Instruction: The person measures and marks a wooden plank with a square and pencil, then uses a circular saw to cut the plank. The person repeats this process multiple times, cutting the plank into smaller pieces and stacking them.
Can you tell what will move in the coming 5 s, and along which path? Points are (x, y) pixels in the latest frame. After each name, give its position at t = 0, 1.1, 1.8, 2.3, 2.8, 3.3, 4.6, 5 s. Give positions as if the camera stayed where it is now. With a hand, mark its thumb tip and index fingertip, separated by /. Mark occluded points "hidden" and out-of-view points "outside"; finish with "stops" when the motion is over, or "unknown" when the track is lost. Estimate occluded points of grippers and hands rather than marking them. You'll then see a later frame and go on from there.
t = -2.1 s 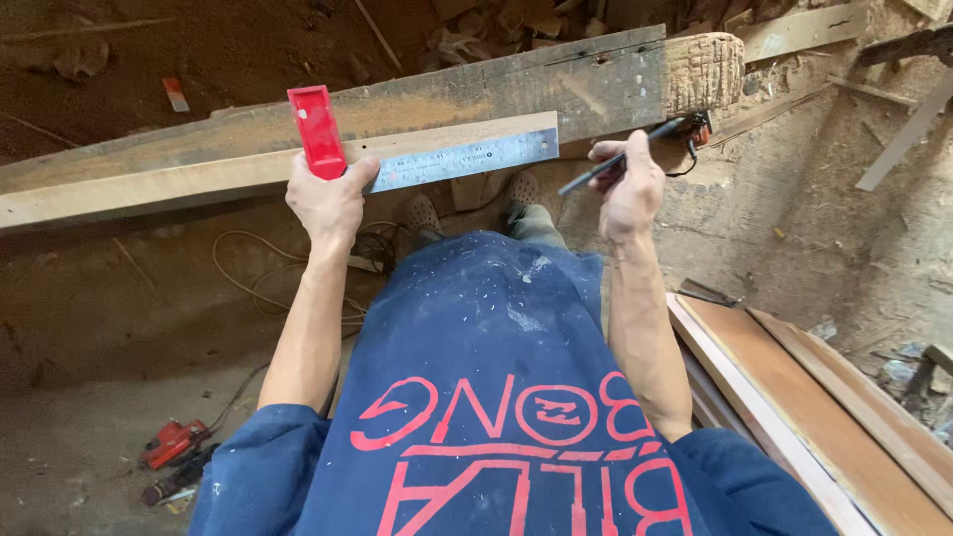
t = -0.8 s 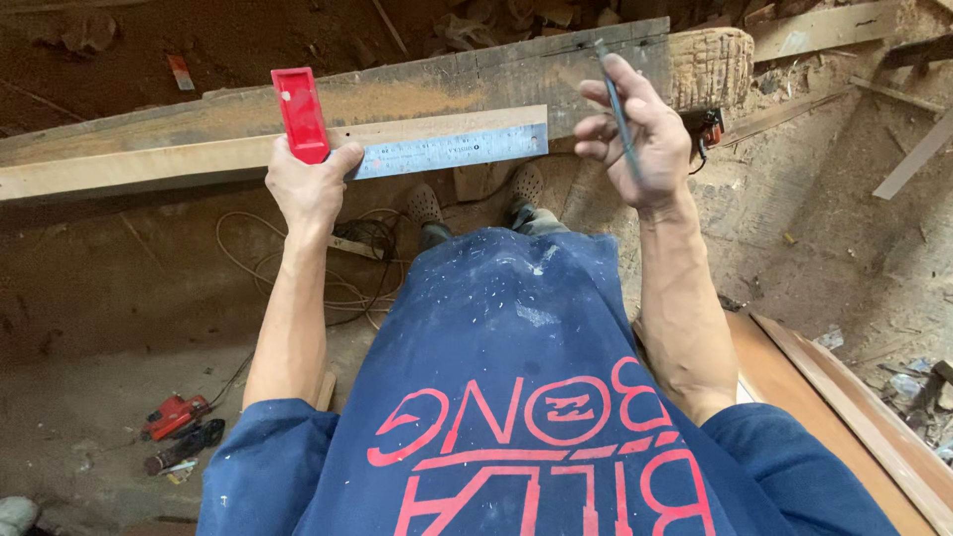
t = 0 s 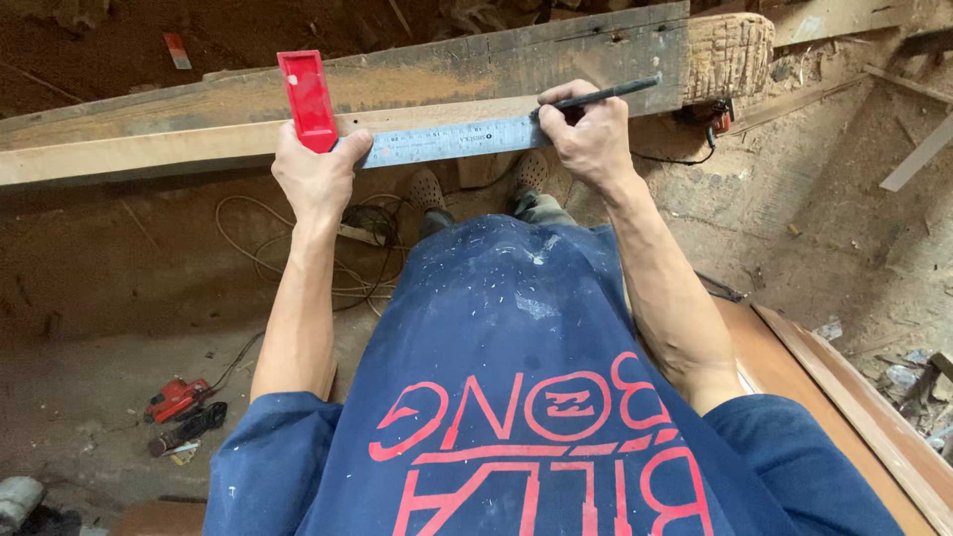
steel try square with red handle: (399, 146) (527, 122) (514, 89) (496, 140) (511, 139) (507, 138) (495, 140) outside
dark pencil: (596, 97) (541, 128) (643, 168) (618, 184) (614, 197) (579, 192) (589, 208) (656, 221)
left hand: (364, 132)/(326, 128) (462, 167)/(462, 158) (471, 70)/(484, 42) (484, 96)/(486, 62) (500, 97)/(497, 69) (496, 100)/(491, 73) (488, 86)/(480, 65) (563, 10)/(546, 9)
right hand: (549, 107)/(544, 103) (505, 162)/(518, 177) (612, 185)/(602, 222) (613, 186)/(588, 217) (577, 172)/(575, 167) (559, 167)/(559, 157) (576, 196)/(564, 213) (660, 208)/(648, 220)

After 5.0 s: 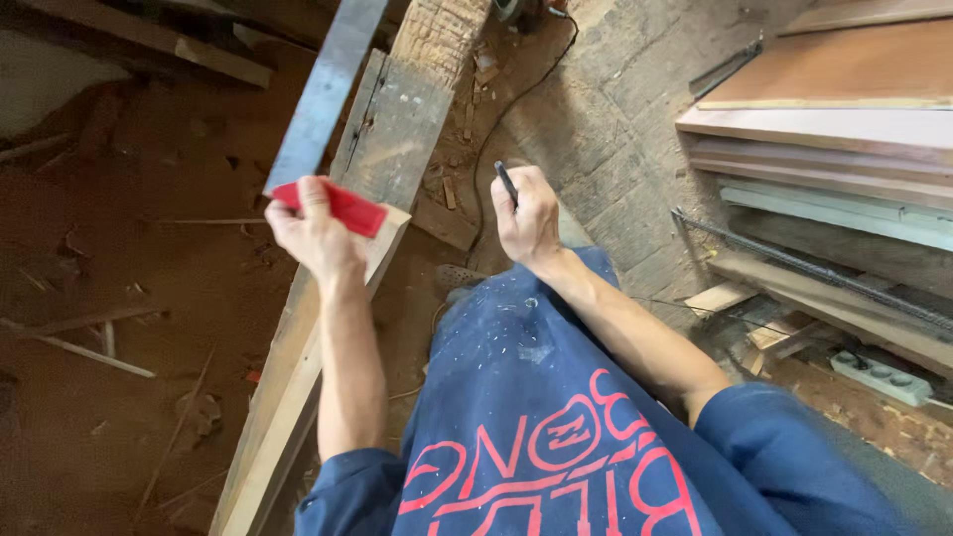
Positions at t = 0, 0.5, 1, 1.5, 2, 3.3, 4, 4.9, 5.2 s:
steel try square with red handle: (304, 140) (400, 83) (416, 68) (420, 71) (414, 53) (607, 352) (449, 389) (326, 374) (326, 372)
dark pencil: (509, 188) (556, 86) (553, 34) (514, 78) outside (560, 275) (406, 213) (442, 183) (437, 185)
left hand: (307, 179)/(304, 186) (405, 123)/(390, 132) (436, 84)/(393, 104) (441, 79)/(395, 95) (430, 69)/(388, 84) (605, 330)/(597, 343) (438, 313)/(436, 329) (359, 301)/(346, 309) (358, 296)/(344, 309)
right hand: (497, 181)/(507, 192) (546, 91)/(550, 99) (550, 49)/(559, 57) (512, 93)/(515, 93) outside/(500, 13) (579, 297)/(557, 285) (426, 251)/(415, 237) (427, 186)/(424, 198) (428, 166)/(423, 199)

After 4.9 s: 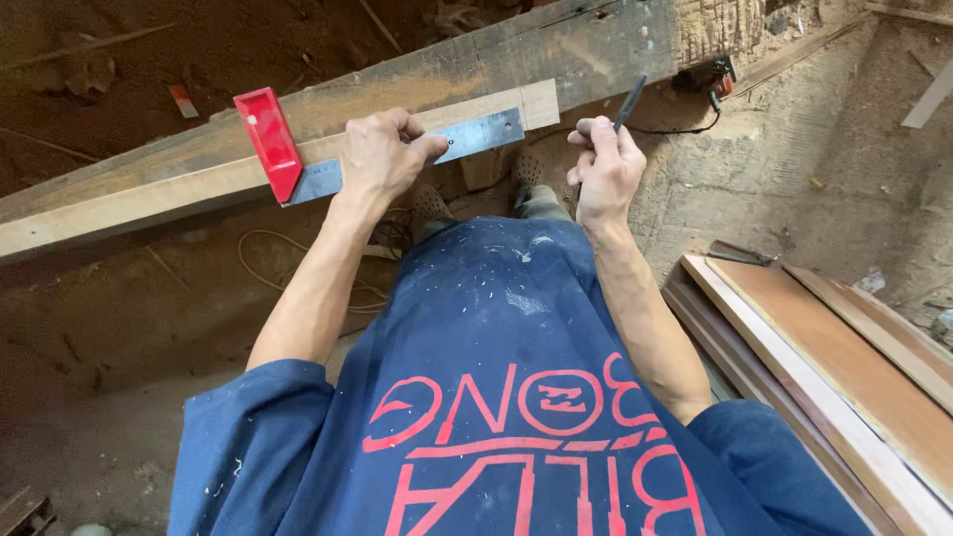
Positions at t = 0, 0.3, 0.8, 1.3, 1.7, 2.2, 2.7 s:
steel try square with red handle: (350, 171) (350, 170) (347, 173) (344, 173) (353, 195) (510, 236) (543, 260)
dark pencil: (615, 130) (613, 127) (618, 116) (552, 110) (599, 86) (628, 64) (561, 60)
left hand: (445, 143)/(421, 137) (446, 139)/(419, 135) (440, 141)/(417, 140) (443, 139)/(419, 137) (434, 149)/(412, 154) (527, 169)/(510, 186) (535, 175)/(528, 196)
right hand: (606, 120)/(583, 125) (633, 106)/(584, 125) (565, 109)/(579, 108) (504, 120)/(504, 111) (552, 66)/(537, 68) (574, 66)/(570, 51) (514, 81)/(501, 70)

